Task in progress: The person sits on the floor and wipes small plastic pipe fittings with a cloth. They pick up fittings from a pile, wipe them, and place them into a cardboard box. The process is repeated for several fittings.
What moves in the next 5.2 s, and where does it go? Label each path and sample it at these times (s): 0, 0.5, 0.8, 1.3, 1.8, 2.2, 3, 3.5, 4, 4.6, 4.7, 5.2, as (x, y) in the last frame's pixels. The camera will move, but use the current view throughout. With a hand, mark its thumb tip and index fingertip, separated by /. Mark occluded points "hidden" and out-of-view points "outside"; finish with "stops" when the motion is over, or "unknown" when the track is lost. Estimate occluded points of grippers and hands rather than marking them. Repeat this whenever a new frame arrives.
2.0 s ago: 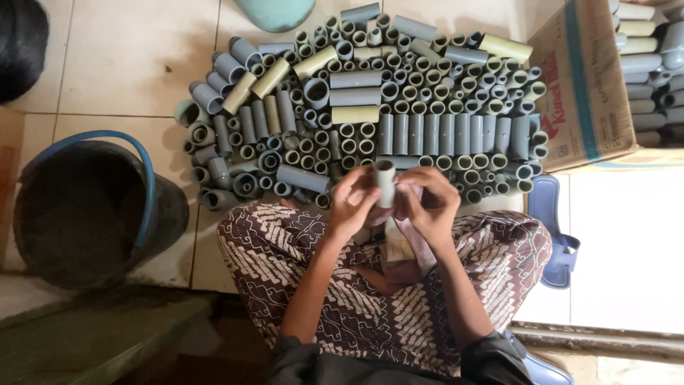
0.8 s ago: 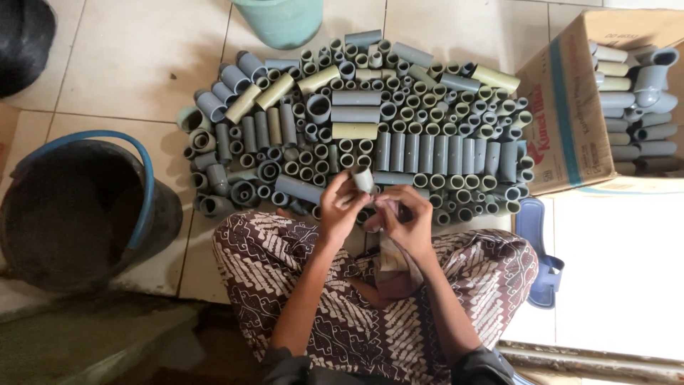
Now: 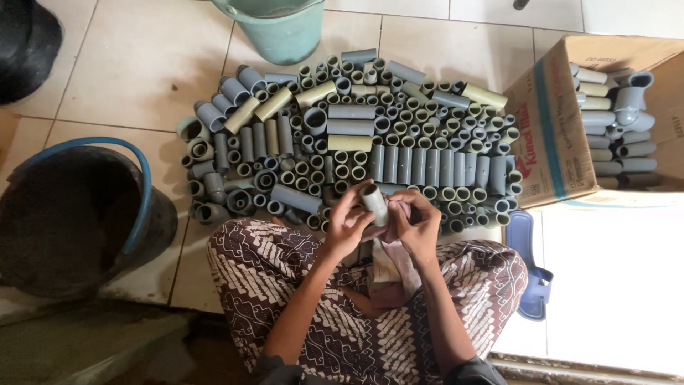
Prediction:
grey plastic pipe coupling: (374, 204) (375, 192) (369, 189) (365, 195) (364, 198) (353, 197) (354, 198) (351, 199) (368, 207) (358, 209) (360, 208) (371, 216)
pink and cream cloth: (392, 255) (392, 258) (389, 260) (393, 257) (385, 258) (388, 246) (379, 246) (373, 243) (387, 251) stops
left hand: (375, 212)/(369, 180) (378, 208)/(368, 184) (374, 205)/(367, 186) (364, 203)/(335, 161) (365, 205)/(350, 183) (345, 200)/(336, 178) (353, 205)/(333, 189) (356, 205)/(338, 195) (376, 212)/(369, 192) (367, 215)/(359, 195) (367, 213)/(360, 194) (378, 224)/(370, 215)
right hand: (390, 201)/(390, 201) (386, 201)/(388, 202) (376, 206)/(377, 207) (385, 207)/(387, 206) (378, 215)/(381, 213) (396, 209)/(401, 209) (375, 212)/(383, 200) (360, 223)/(364, 210) (386, 209)/(389, 213) (385, 222)/(385, 211) (381, 223)/(382, 215) (390, 212)/(390, 219)

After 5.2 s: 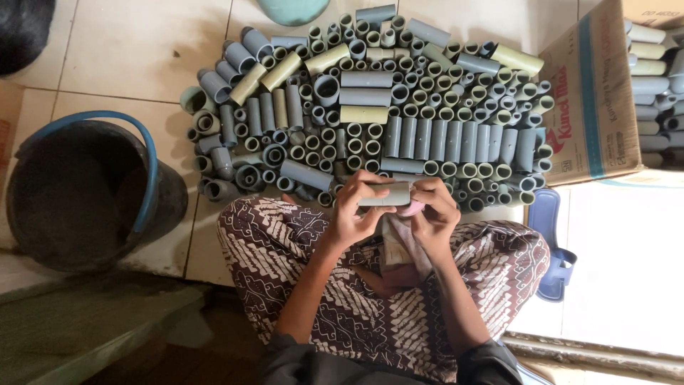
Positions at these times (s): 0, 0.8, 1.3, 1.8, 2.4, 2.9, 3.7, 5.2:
grey plastic pipe coupling: (385, 195) (369, 187) (396, 213) (393, 202) (383, 195) (390, 201) (399, 200) (391, 195)
pink and cream cloth: (403, 235) (414, 220) (427, 237) (420, 228) (426, 228) (416, 224) (420, 225) (416, 221)
left hand: (393, 204)/(384, 194) (377, 197)/(368, 185) (409, 229)/(402, 206) (403, 216)/(390, 200) (393, 207)/(382, 195) (395, 213)/(389, 207) (400, 209)/(397, 190) (391, 201)/(390, 178)
right hand: (407, 192)/(406, 199) (433, 201)/(441, 202) (446, 220)/(453, 223) (426, 204)/(429, 215) (406, 203)/(411, 197) (406, 214)/(410, 212) (416, 223)/(418, 218) (406, 215)/(401, 219)

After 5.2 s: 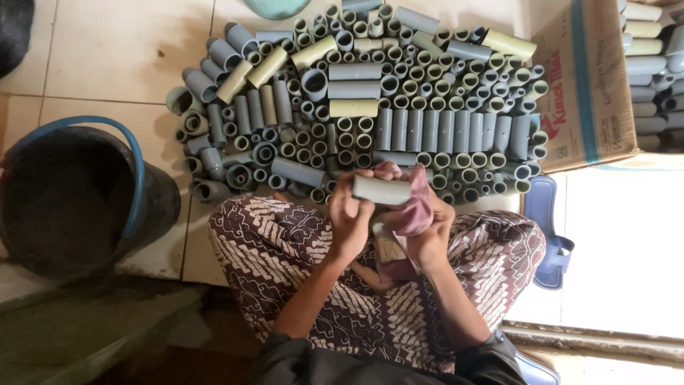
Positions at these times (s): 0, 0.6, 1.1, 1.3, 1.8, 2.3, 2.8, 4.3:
grey plastic pipe coupling: (382, 190) (387, 199) (391, 202) (395, 195) (399, 205) (401, 201) (389, 200) (385, 186)
pink and cream cloth: (408, 216) (413, 209) (413, 222) (414, 218) (418, 223) (423, 216) (430, 217) (406, 208)
left hand: (383, 196)/(380, 172) (399, 212)/(401, 174) (395, 220)/(389, 185) (387, 208)/(386, 188) (386, 210)/(386, 198) (387, 216)/(400, 204) (392, 223)/(372, 203) (394, 194)/(381, 162)
right hand: (398, 210)/(394, 215) (400, 212)/(410, 205) (412, 207)/(414, 204) (414, 206)/(415, 202) (418, 214)/(418, 208) (416, 202)/(410, 194) (411, 209)/(409, 206) (393, 210)/(394, 222)

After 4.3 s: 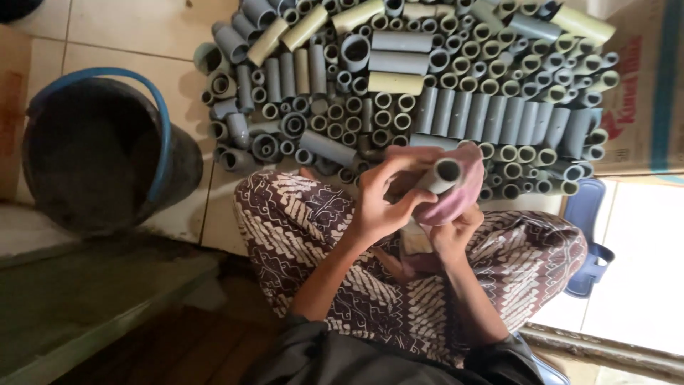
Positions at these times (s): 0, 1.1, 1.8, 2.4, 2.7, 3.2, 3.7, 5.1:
grey plastic pipe coupling: (437, 180) (368, 191) (357, 184) (356, 181) (346, 180) stops
pink and cream cloth: (447, 201) (551, 231) (553, 231) (552, 227) (553, 226) (538, 213) (528, 203) (444, 224)
left hand: (443, 189)/(435, 152) (383, 198)/(388, 180) (371, 196)/(378, 176) (378, 197)/(385, 174) (424, 196)/(429, 181) outside (676, 116)/outside (457, 195)/(475, 165)
right hand: (431, 201)/(431, 215) (670, 206)/(649, 212) (601, 185)/(616, 193) (533, 221)/(597, 206) (522, 216)/(544, 209) (531, 212)/(543, 195) (537, 178)/(523, 190) (453, 197)/(450, 212)

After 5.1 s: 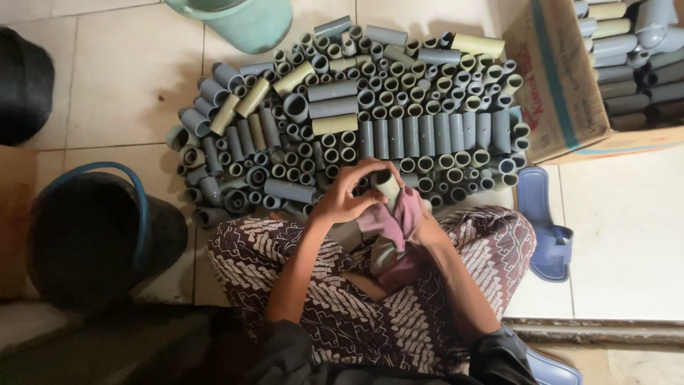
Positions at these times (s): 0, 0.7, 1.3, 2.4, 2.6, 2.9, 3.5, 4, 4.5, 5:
pink and cream cloth: (391, 227) (390, 202) (387, 221) (406, 209) (400, 209) (405, 212) (399, 239) (394, 242) (402, 210) (414, 215)
grey-green plastic pipe coupling: (387, 187) (366, 169) (373, 175) (378, 186) (378, 186) (386, 186) (384, 205) (381, 200) (379, 188) (387, 190)
left hand: (389, 197)/(397, 169) (374, 172)/(367, 153) (377, 177)/(384, 163) (379, 193)/(379, 162) (385, 196)/(382, 169) (380, 188)/(380, 174) (388, 217)/(387, 194) (383, 203)/(384, 191) (383, 188)/(374, 183) (386, 198)/(377, 180)
right hand: (392, 201)/(395, 215) (380, 197)/(386, 195) (386, 199)/(379, 214) (392, 201)/(401, 192) (385, 197)/(392, 185) (388, 208)/(404, 189) (389, 220)/(385, 201) (391, 232)/(380, 237) (384, 211)/(399, 204) (396, 213)/(411, 211)

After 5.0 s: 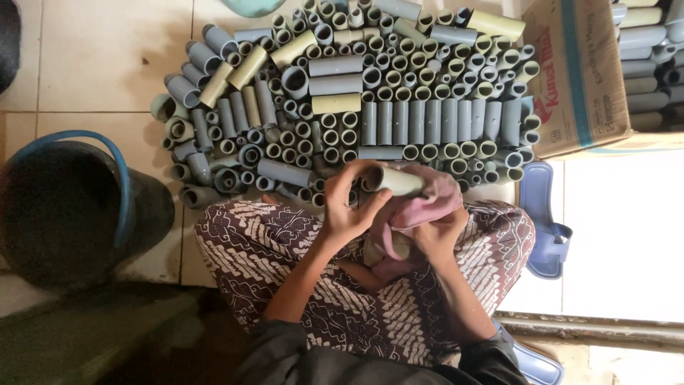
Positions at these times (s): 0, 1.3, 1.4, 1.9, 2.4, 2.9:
pink and cream cloth: (419, 209) (428, 203) (431, 203) (434, 197) (426, 190) (424, 189)
grey-green plastic pipe coupling: (394, 181) (413, 196) (418, 195) (412, 179) (405, 175) (393, 168)
left hand: (393, 190)/(384, 169) (398, 204)/(414, 200) (407, 205)/(416, 190) (405, 194)/(402, 170) (403, 191)/(406, 159) (391, 179)/(388, 160)
right hand: (401, 205)/(415, 204) (430, 187)/(425, 183) (430, 190)/(436, 176) (430, 182)/(433, 188) (419, 173)/(425, 178) (435, 173)/(430, 170)

